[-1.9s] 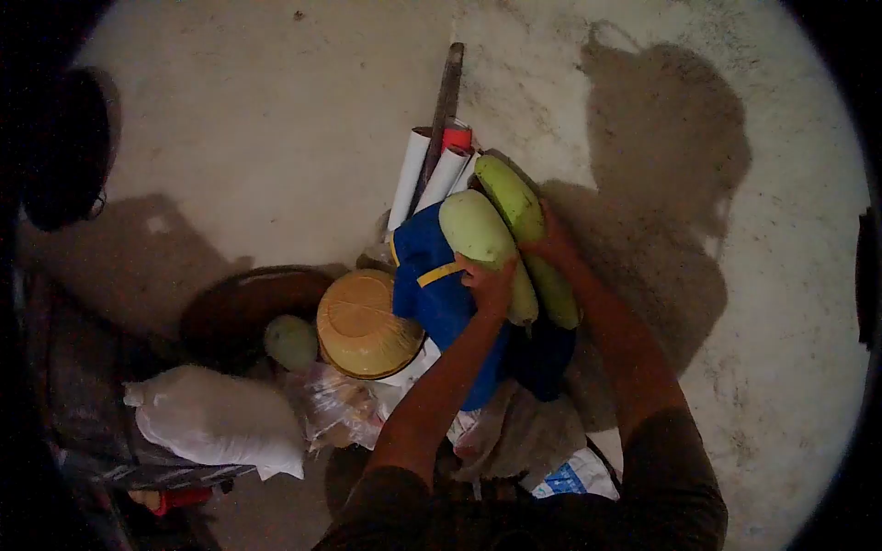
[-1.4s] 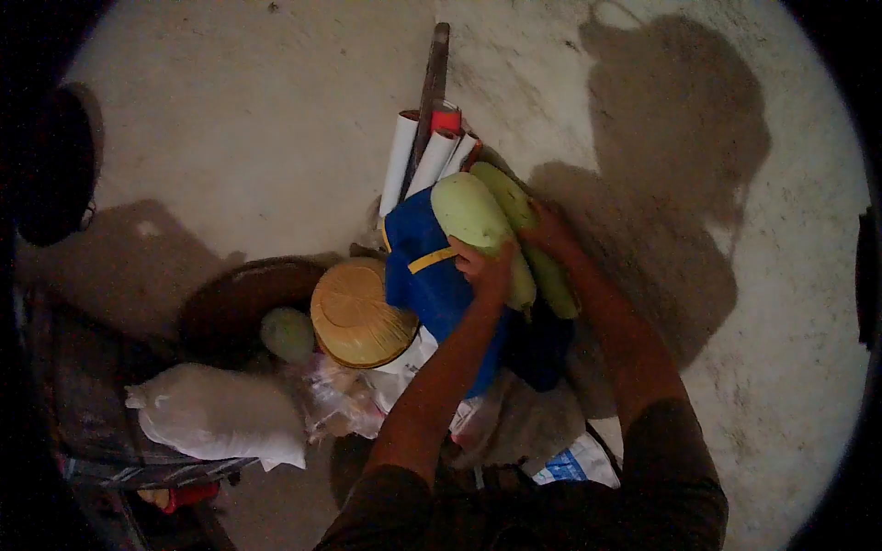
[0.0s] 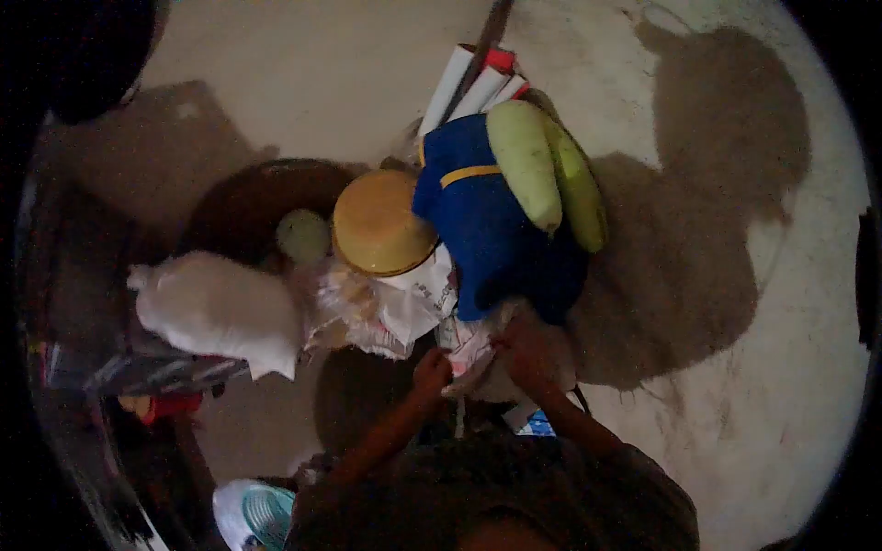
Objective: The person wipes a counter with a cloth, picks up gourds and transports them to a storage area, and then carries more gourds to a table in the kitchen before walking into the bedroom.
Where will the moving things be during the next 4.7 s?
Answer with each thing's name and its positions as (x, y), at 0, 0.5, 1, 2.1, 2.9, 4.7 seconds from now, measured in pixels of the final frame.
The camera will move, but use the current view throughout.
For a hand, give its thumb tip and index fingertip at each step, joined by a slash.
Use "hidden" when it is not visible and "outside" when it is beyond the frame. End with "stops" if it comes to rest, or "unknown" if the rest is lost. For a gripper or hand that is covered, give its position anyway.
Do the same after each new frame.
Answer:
small dark wooden chair: hidden (443, 524) (443, 524) (443, 524) (430, 539) outside
left hand: (448, 355)/(451, 347) (428, 502)/(429, 499) outside/(449, 550) outside outside outside
right hand: (499, 345)/(494, 333) (479, 470)/(477, 473) (446, 523)/(445, 522) outside outside outside

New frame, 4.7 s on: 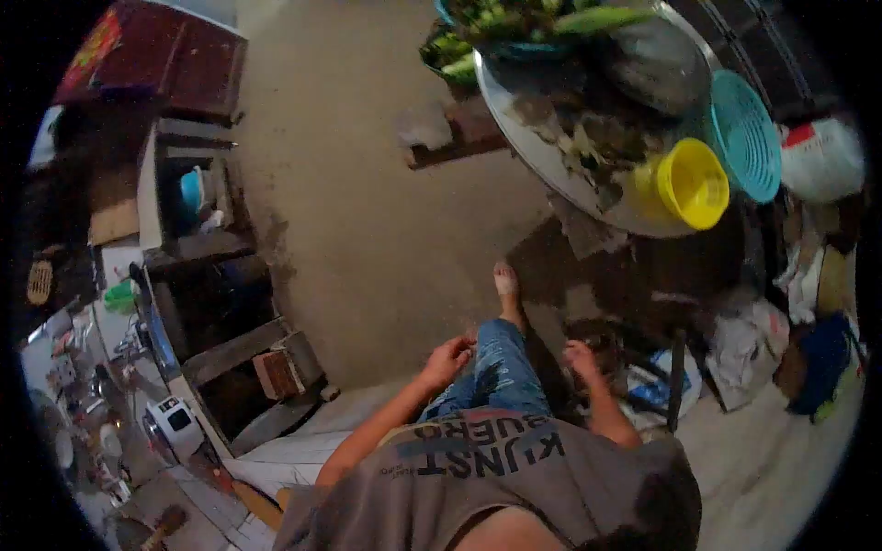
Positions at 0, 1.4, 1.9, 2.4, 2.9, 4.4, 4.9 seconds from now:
left hand: (468, 349)/(471, 339) (230, 102)/(235, 97) (198, 102)/(200, 102) outside outside outside unknown
right hand: (567, 347)/(567, 338) (377, 78)/(381, 81) outside/(241, 1) outside outside unknown

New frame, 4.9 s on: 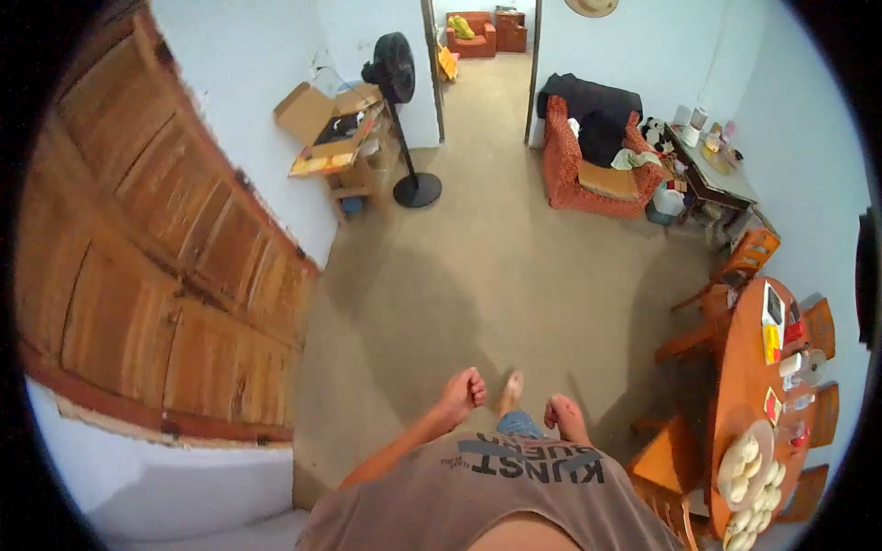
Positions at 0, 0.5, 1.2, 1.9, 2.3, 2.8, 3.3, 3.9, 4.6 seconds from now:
left hand: (474, 365)/(470, 379) (477, 197)/(475, 207) (484, 96)/(481, 100) (483, 60)/(483, 63) (475, 47)/(477, 49) (476, 43)/(477, 45) (473, 38)/(473, 40) (457, 40)/(457, 42) (440, 41)/(437, 39)
right hand: (555, 393)/(553, 409) (548, 198)/(552, 210) (529, 106)/(528, 108) (510, 59)/(508, 60) (504, 55)/(503, 57) (504, 44)/(503, 45) (482, 35)/(482, 37) (481, 40)/(480, 41) (450, 45)/(450, 46)

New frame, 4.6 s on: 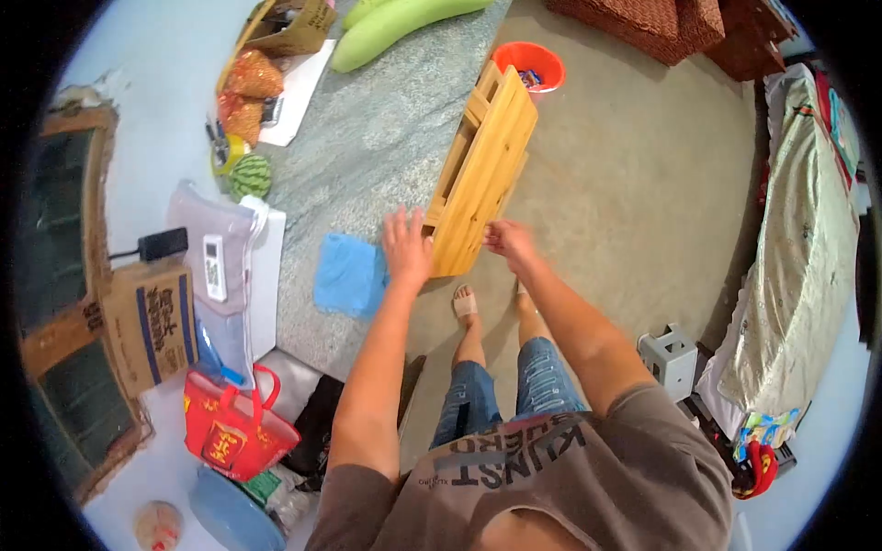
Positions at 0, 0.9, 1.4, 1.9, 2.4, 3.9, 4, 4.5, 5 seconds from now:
folded wooden table: (480, 165) (494, 174) (526, 187) (481, 182) (468, 180) (470, 168) stops
curved pale green gourd: (402, 21) (402, 21) (402, 21) (402, 21) (402, 21) (402, 21) (402, 21) (402, 21) (386, 7)
left hand: (427, 233)/(416, 201) (414, 220)/(417, 185) stops
right hand: (493, 218)/(489, 222) (486, 165)/(470, 176) (544, 164)/(525, 174) (490, 160)/(470, 172) (456, 158)/(432, 165) (516, 211)/(513, 215) (522, 197)/(519, 200) (495, 109)/(492, 109) outside

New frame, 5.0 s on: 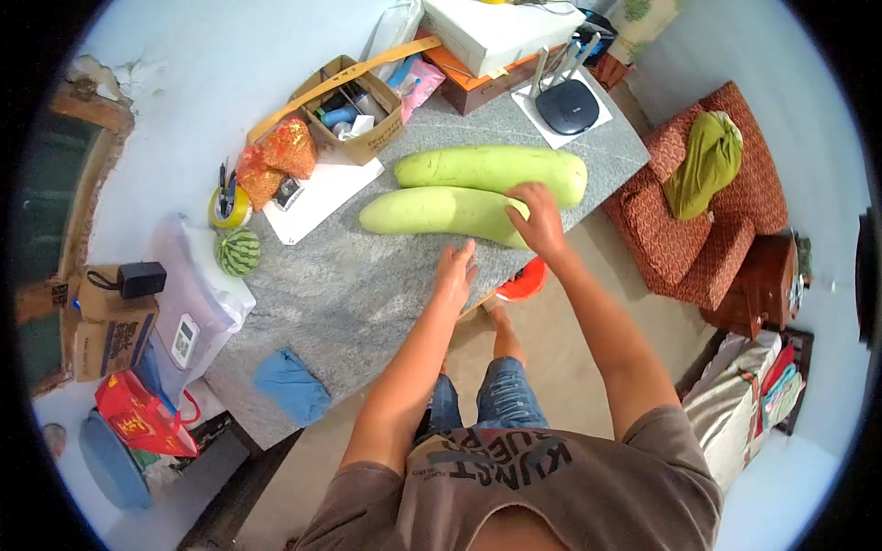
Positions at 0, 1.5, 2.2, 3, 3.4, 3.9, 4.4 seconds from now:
curved pale green gourd: (444, 212) (446, 329) outside outside outside outside outside
tapered green gourd: (492, 169) (489, 291) (373, 531) outside outside outside outside
left hand: (470, 238)/(456, 242) (457, 359)/(443, 333) outside outside outside outside outside
right hand: (512, 206)/(514, 187) (495, 278)/(475, 273) (358, 547)/(362, 538) outside outside outside outside

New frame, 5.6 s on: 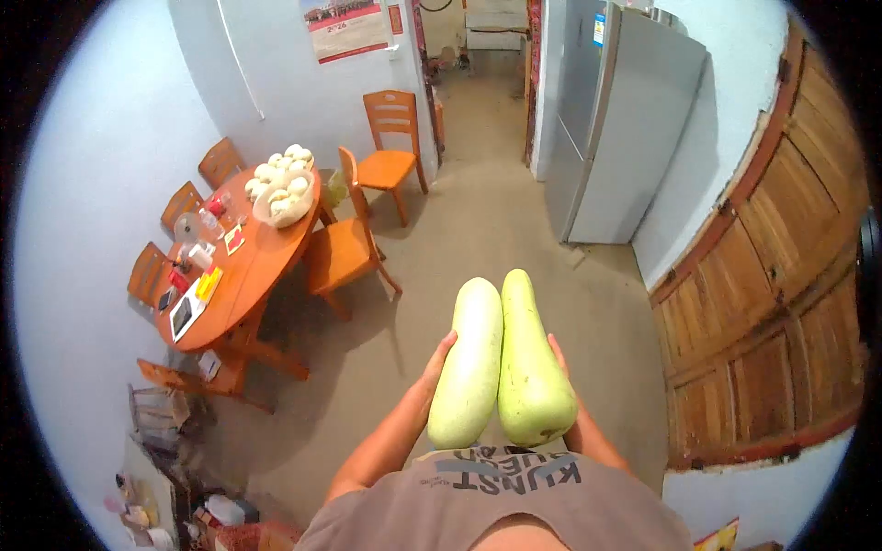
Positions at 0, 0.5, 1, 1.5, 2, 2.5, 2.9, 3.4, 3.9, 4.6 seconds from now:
curved pale green gourd: (467, 362) (485, 189) (486, 113) (477, 80) (480, 59) (465, 54) (455, 48) (431, 45) (394, 51) (371, 59)
tapered green gourd: (531, 362) (528, 190) (515, 113) (497, 74) (497, 59) (478, 49) (467, 45) (441, 45) (404, 51) (379, 55)
left hand: (456, 330)/(481, 333) (477, 163)/(493, 175) (481, 100)/(491, 110) (472, 72)/(481, 78) (477, 53)/(483, 59) (459, 49)/(466, 53) (450, 43)/(455, 46) (426, 43)/(431, 44) (390, 49)/(394, 51) (371, 56)/(371, 61)
right hand: (550, 332)/(525, 336) (539, 173)/(521, 175) (523, 105)/(509, 107) (504, 68)/(494, 70) (501, 55)/(495, 56) (481, 45)/(475, 47) (471, 42)/(465, 44) (442, 42)/(438, 44) (405, 47)/(403, 51) (379, 51)/(381, 56)

